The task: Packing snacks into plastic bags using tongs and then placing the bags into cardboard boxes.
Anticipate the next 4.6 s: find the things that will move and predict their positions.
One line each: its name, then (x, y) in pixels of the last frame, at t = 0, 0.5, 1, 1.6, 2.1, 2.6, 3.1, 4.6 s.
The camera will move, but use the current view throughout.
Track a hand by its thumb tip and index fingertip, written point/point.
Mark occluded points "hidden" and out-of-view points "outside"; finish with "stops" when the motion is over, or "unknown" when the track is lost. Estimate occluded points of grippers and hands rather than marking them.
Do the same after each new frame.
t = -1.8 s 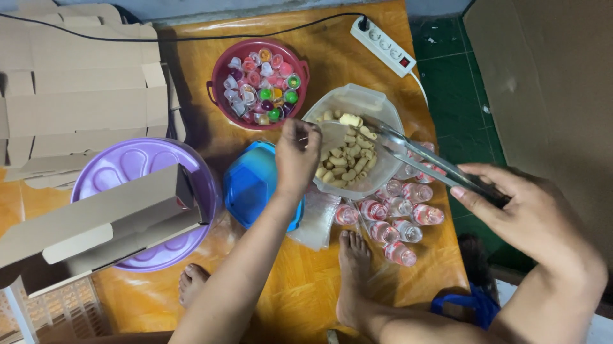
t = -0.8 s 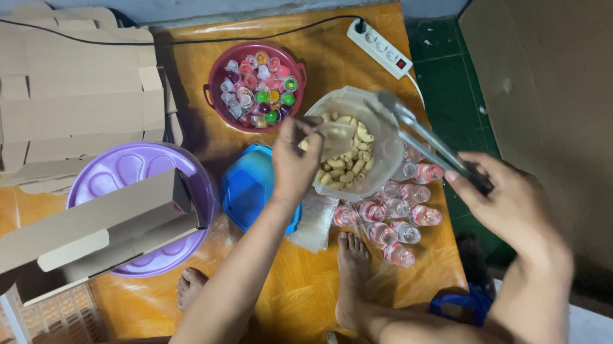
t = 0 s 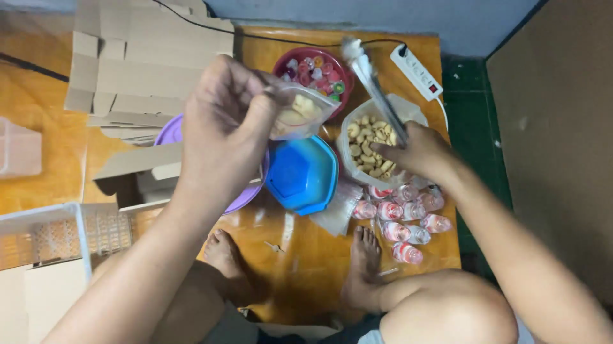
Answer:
metal tongs: (374, 94) (325, 149) (328, 139) (356, 132) (462, 144) (459, 143) (450, 143) (414, 105)
zip bag of pale biscuits: (300, 111) (213, 120) (211, 120) (209, 128) (209, 132) (208, 134) (212, 140) (253, 149)
blue hexagonal lid: (301, 174) (301, 174) (306, 165) (321, 160) (403, 135) (401, 135) (392, 138) (382, 136)
pale yellow biscuit: (305, 105) (218, 111) (214, 110) (212, 118) (215, 123) (214, 125) (216, 130) hidden
left hand: (268, 98)/(258, 98) (176, 102)/(170, 105) (172, 96)/(164, 101) (169, 100)/(162, 107) (173, 105)/(163, 111) (170, 104)/(158, 112) (174, 114)/(175, 117) (221, 118)/(221, 123)
right hand: (376, 151)/(401, 150) (305, 181)/(333, 180) (314, 176)/(345, 175) (338, 171)/(367, 169) (429, 147)/(433, 161) (425, 149)/(432, 155) (413, 150)/(429, 172) (379, 124)/(405, 115)

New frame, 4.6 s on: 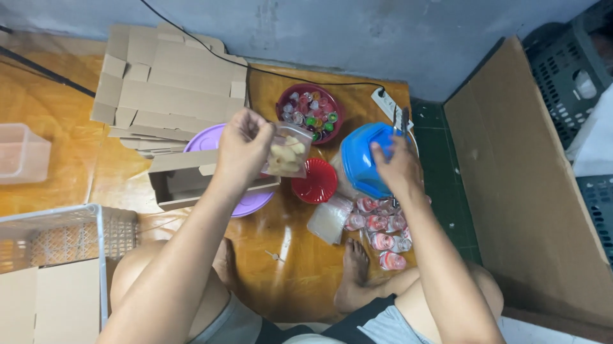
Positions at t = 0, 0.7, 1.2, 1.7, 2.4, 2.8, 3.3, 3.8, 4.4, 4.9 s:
metal tongs: (401, 132) (403, 156) stops
zip bag of pale biscuits: (287, 153) (308, 159) (299, 158) (281, 166) (244, 208) (214, 180) (201, 181) (188, 188) stops
blue hexagonal lid: (372, 160) (384, 159) stops
left hand: (266, 128)/(265, 132) (300, 133)/(297, 138) (289, 133)/(289, 137) (274, 153)/(279, 151) (161, 91)/(169, 107) (133, 88)/(145, 97) (139, 91)/(150, 104) (152, 98)/(159, 110) (189, 94)/(193, 103) unknown
right hand: (375, 146)/(392, 141) (335, 136)/(334, 140) (324, 135)/(325, 133) (307, 154)/(307, 137) (268, 198)/(263, 199) (243, 181)/(243, 179) (230, 187)/(232, 178) (213, 202)/(209, 192) (366, 193)/(360, 192) (381, 267)/(381, 258)

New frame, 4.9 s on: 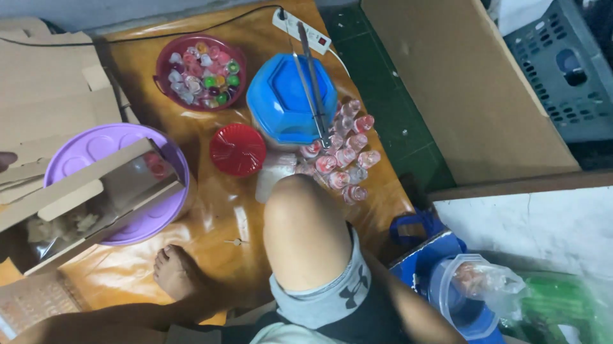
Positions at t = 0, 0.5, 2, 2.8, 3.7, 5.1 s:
clear zip bag: (490, 285) (487, 285) (302, 135) (221, 118) (187, 132) (196, 141)
right hand: (342, 199)/(341, 189) (286, 206)/(285, 188) (326, 137)/(322, 140) (215, 214)/(220, 188) (213, 144)/(211, 141) (220, 142)/(222, 129)

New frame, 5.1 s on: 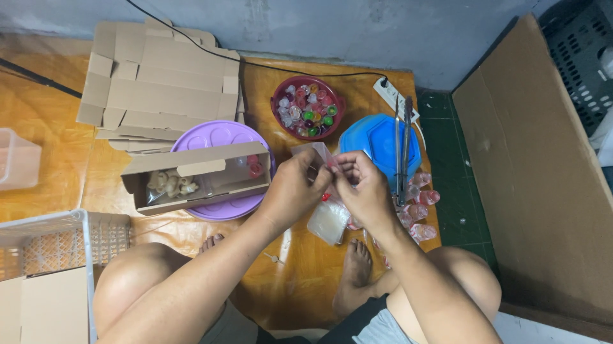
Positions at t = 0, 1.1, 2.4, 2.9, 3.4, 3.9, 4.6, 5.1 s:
metal tongs: (402, 153) (402, 153) (402, 153) (402, 153) (402, 153) (402, 153) (402, 153) (406, 136)
clear zip bag: (318, 161) (311, 151) (301, 143) (304, 143) (303, 143) (305, 143) (321, 170) (303, 229)
round red lid: (326, 196) (326, 196) (313, 181) (305, 184) (302, 182) (283, 190) (275, 189) (267, 189)
left hand: (324, 171)/(322, 171) (296, 132)/(300, 123) (284, 122)/(286, 118) (286, 123)/(283, 117) (286, 124)/(283, 116) (287, 125)/(284, 117) (296, 150)/(295, 148) (289, 214)/(286, 213)
right hand: (334, 168)/(338, 159) (330, 186)/(330, 184) (330, 190)/(340, 189) (328, 194)/(332, 188) (326, 183)/(327, 180) (291, 191)/(297, 182) (358, 154)/(362, 147) (393, 166)/(414, 154)

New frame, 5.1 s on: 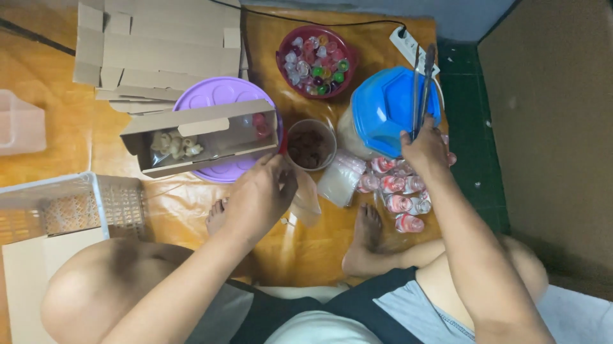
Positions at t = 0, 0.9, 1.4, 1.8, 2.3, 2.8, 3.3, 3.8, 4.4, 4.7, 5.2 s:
metal tongs: (421, 96) (342, 132) (320, 153) (323, 154) (322, 157) (323, 157) (328, 143) (344, 159) (347, 147) (321, 152) (312, 152)
clear zip bag: (305, 196) (301, 206) (305, 206) (304, 205) (303, 201) (298, 189) (291, 182) (290, 180) (288, 180) (291, 185) (295, 187)
round brown cookie: hidden hidden hidden hidden hidden hidden (305, 146) (287, 160) (288, 181) (292, 186) (296, 189)
left hand: (290, 180)/(287, 179) (287, 194)/(285, 197) (288, 193)/(287, 195) (289, 194)/(287, 196) (287, 190)/(286, 191) (282, 185)/(278, 184) (276, 181)/(273, 181) (273, 178)/(268, 179) (273, 182)/(269, 179) (278, 185)/(276, 185) (281, 185)/(280, 186)
right hand: (404, 132)/(428, 118) (393, 168)/(392, 152) (358, 174)/(360, 159) (355, 169)/(360, 158) (355, 173)/(357, 165) (355, 171)/(354, 163) (373, 161)/(369, 151) (413, 182)/(405, 162) (406, 172)/(405, 152) (365, 169)/(361, 156) (358, 167)/(353, 154)

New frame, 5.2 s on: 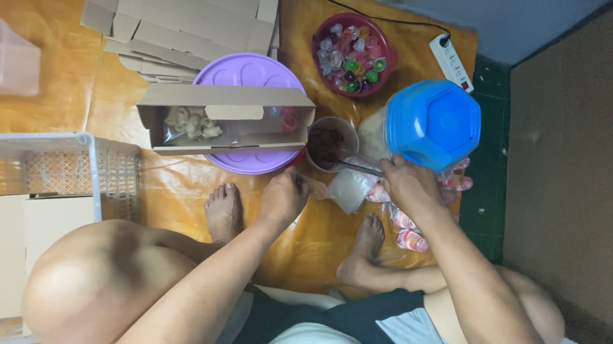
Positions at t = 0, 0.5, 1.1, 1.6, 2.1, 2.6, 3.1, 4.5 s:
metal tongs: (356, 163) (356, 163) (361, 159) (405, 180) (402, 200) (392, 206) (486, 140) (429, 126)
clear zip bag: (318, 190) (319, 190) (318, 187) (318, 180) (316, 178) (316, 178) (326, 182) (361, 117)
round brown cookie: hidden hidden hidden (327, 151) (321, 173) (317, 176) hidden hidden
left hand: (304, 185)/(302, 185) (305, 186)/(303, 185) (303, 183)/(301, 182) (305, 179)/(297, 176) (302, 172)/(296, 174) (304, 173)/(297, 172) (312, 180)/(306, 176) (331, 109)/(325, 116)
right hand: (388, 181)/(385, 165) (385, 178)/(383, 163) (393, 178)/(391, 164) (459, 201)/(450, 180) (456, 218)/(447, 193) (447, 218)/(435, 196) (495, 172)/(502, 152) (344, 163)/(345, 147)

